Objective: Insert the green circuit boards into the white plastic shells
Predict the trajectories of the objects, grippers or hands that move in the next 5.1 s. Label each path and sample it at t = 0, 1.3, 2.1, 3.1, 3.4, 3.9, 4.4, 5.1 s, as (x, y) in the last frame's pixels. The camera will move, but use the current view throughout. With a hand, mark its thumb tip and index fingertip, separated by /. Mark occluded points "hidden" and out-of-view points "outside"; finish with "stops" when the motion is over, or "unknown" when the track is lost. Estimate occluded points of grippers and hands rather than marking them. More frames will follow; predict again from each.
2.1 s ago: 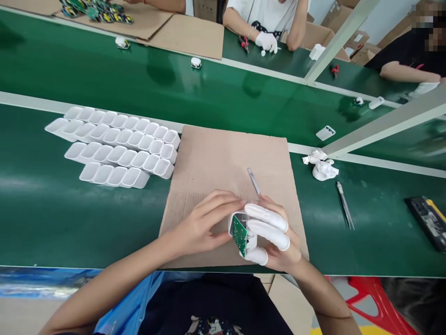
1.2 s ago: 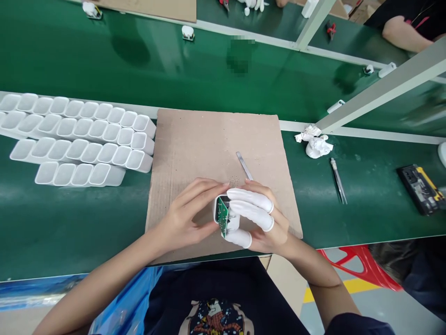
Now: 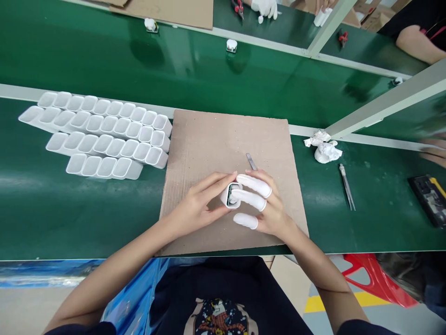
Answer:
white plastic shell: (231, 195) (226, 212) (226, 209) (226, 209) (228, 207) (226, 205) (229, 209) (222, 201)
green circuit board with white top: (233, 195) (234, 212) (234, 215) hidden hidden (236, 211) (236, 210) (228, 201)
left hand: (234, 205)/(245, 173) (234, 231)/(256, 192) (234, 229)/(249, 188) (234, 226)/(242, 188) (235, 225)/(243, 187) (233, 223)/(241, 182) (230, 229)/(242, 182) (219, 218)/(234, 175)
right hand: (236, 217)/(235, 196) (242, 212)/(244, 212) (241, 210)/(239, 214) (244, 207)/(242, 211) (244, 204)/(242, 210) (244, 209)/(238, 211) (265, 232)/(267, 202) (256, 234)/(252, 201)

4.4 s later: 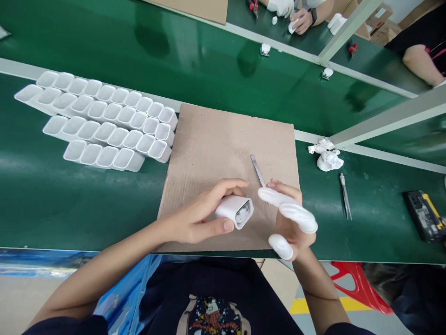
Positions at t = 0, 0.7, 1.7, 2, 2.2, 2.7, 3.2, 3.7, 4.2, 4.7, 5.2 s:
white plastic shell: (235, 210) (230, 202) (229, 195) (222, 201) (212, 216) hidden (156, 187) (243, 91) (256, 91) stops
green circuit board with white top: (243, 213) (236, 203) (237, 195) (232, 194) hidden hidden hidden hidden hidden hidden hidden
white plastic shell: (126, 159) (126, 159) (126, 159) (126, 159) (126, 159) (126, 159) (126, 159) (131, 165) (199, 211) (199, 208) (220, 161)
green circuit board with white top: (3, 33) (3, 33) (3, 33) (3, 33) (3, 33) (3, 33) (3, 33) (3, 33) (46, 55) (85, 75) (215, 228)
left hand: (236, 232)/(250, 185) (226, 220)/(243, 176) (234, 208)/(238, 174) (227, 203)/(229, 174) (222, 191)/(227, 171) (233, 187)/(223, 148) (148, 186)/(157, 175) (103, 181)/(124, 181) (194, 221)/(192, 206) (194, 228)/(199, 204) (221, 178)/(221, 155)
right hand: (270, 237)/(277, 207) (260, 239)/(260, 204) (258, 227)/(256, 203) (265, 224)/(258, 206) (265, 211)/(252, 195) (239, 191)/(241, 164) (227, 132)/(230, 123) (251, 88)/(258, 81) (145, 70)/(154, 65) (197, 114)/(186, 99) (236, 205)/(231, 208)

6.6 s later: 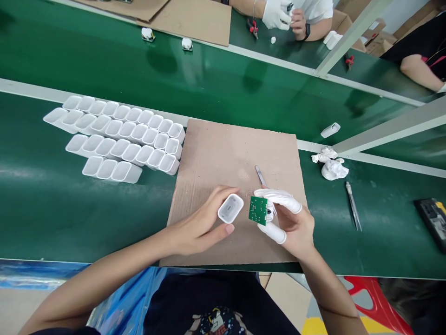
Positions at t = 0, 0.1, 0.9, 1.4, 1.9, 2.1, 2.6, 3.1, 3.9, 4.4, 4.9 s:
white plastic shell: (230, 208) (235, 214) (232, 223) (232, 220) (234, 217) (234, 220) (235, 215) (233, 211) (232, 220) stops
green circuit board with white top: (260, 210) (267, 212) (239, 234) (237, 227) (236, 222) (236, 221) (236, 215) (236, 209) (240, 219) (241, 221) (240, 217)
left hand: (234, 226)/(241, 192) (234, 224)/(246, 194) (240, 231)/(246, 207) (239, 227)/(246, 205) (238, 220)/(247, 201) (237, 224)/(246, 203) (241, 223)/(247, 200) (237, 218)/(245, 193) (242, 240)/(249, 198) (242, 239)/(247, 208) (240, 240)/(247, 202)
right hand: (257, 221)/(268, 200) (261, 224)/(275, 201) (246, 246)/(247, 223) (243, 240)/(246, 215) (241, 233)/(248, 208) (241, 233)/(247, 208) (234, 246)/(235, 226) (233, 234)/(232, 215) (250, 228)/(247, 226) (244, 225)/(243, 224) (245, 225)/(243, 218)

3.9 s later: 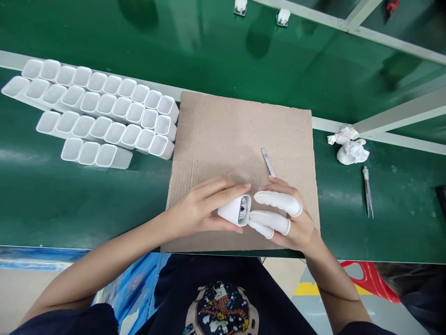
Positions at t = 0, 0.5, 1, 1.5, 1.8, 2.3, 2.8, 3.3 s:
white plastic shell: (235, 210) (233, 210) (233, 207) (235, 213) (233, 208) (236, 184) (260, 70) (271, 84)
left hand: (245, 234)/(256, 188) (245, 232)/(252, 198) (244, 234)/(252, 192) (245, 243)/(258, 198) (245, 234)/(259, 195) (235, 188)/(244, 174) (226, 183)/(232, 214) (227, 180)/(231, 191)
right hand: (255, 221)/(251, 219) (248, 215)/(246, 216) (249, 217)/(247, 211) (254, 222)/(249, 219) (251, 217)/(245, 213) (239, 184)/(239, 170) (234, 66)/(230, 27) (105, 158)/(120, 166)

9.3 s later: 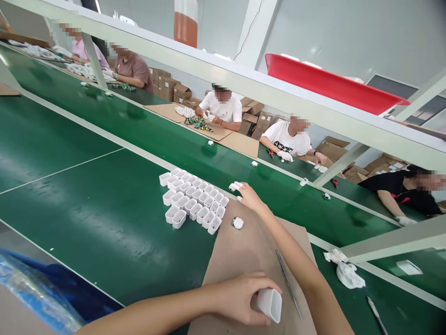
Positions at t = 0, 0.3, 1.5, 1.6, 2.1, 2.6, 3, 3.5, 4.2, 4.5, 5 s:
white plastic shell: (270, 304) (266, 280) (280, 276) (279, 276) (279, 275) (279, 276) (280, 276) (281, 271) (279, 269) (273, 272) (276, 217)
green circuit board with white top: (233, 187) (238, 187) (283, 285) (283, 285) (281, 286) (278, 286) (275, 283) (283, 271) (288, 262) hidden hidden
left hand: outside/(285, 298) (271, 306)/(274, 269) (267, 293)/(282, 268) (267, 293)/(282, 268) (266, 292)/(282, 268) (266, 296)/(280, 268) (266, 295)/(279, 266) (268, 286)/(280, 270) (266, 281)/(279, 264) (263, 279)/(278, 265) (258, 266)/(266, 259)
right hand: (233, 197)/(232, 190) (232, 187)/(233, 183) (277, 317)/(288, 280) (277, 317)/(287, 279) (282, 310)/(286, 276) (279, 303)/(284, 274) (271, 307)/(285, 269) (271, 292)/(266, 262) (275, 279)/(271, 275) (269, 276)/(266, 276) (278, 213)/(281, 216)

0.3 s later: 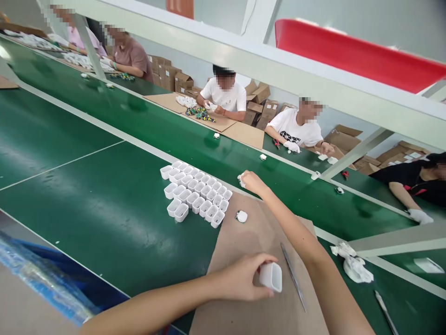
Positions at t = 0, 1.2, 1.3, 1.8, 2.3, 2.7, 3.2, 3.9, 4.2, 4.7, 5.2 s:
white plastic shell: (271, 276) (286, 274) (285, 274) (285, 273) (285, 274) (287, 274) (287, 269) (284, 267) (279, 268) (281, 211) (295, 203)
green circuit board with white top: (242, 180) (290, 284) (289, 284) (287, 284) (284, 283) (281, 280) (290, 269) (295, 261) hidden hidden hidden
left hand: (275, 302)/(279, 264) (271, 289)/(288, 264) (271, 289)/(288, 264) (270, 287)/(288, 265) (271, 291)/(286, 264) (271, 290)/(284, 262) (273, 281)/(285, 266) (270, 276)/(285, 260) (267, 273)/(283, 261) (263, 260)/(271, 254) (263, 263)/(275, 273)
right hand: (235, 180)/(236, 176) (282, 314)/(295, 279) (282, 314)/(294, 277) (288, 309)/(292, 275) (285, 301)/(290, 272) (276, 304)/(292, 267) (276, 289)/(271, 257) (280, 275)/(276, 270) (274, 271)/(270, 270) (284, 206)/(286, 210) (265, 202)/(269, 195)

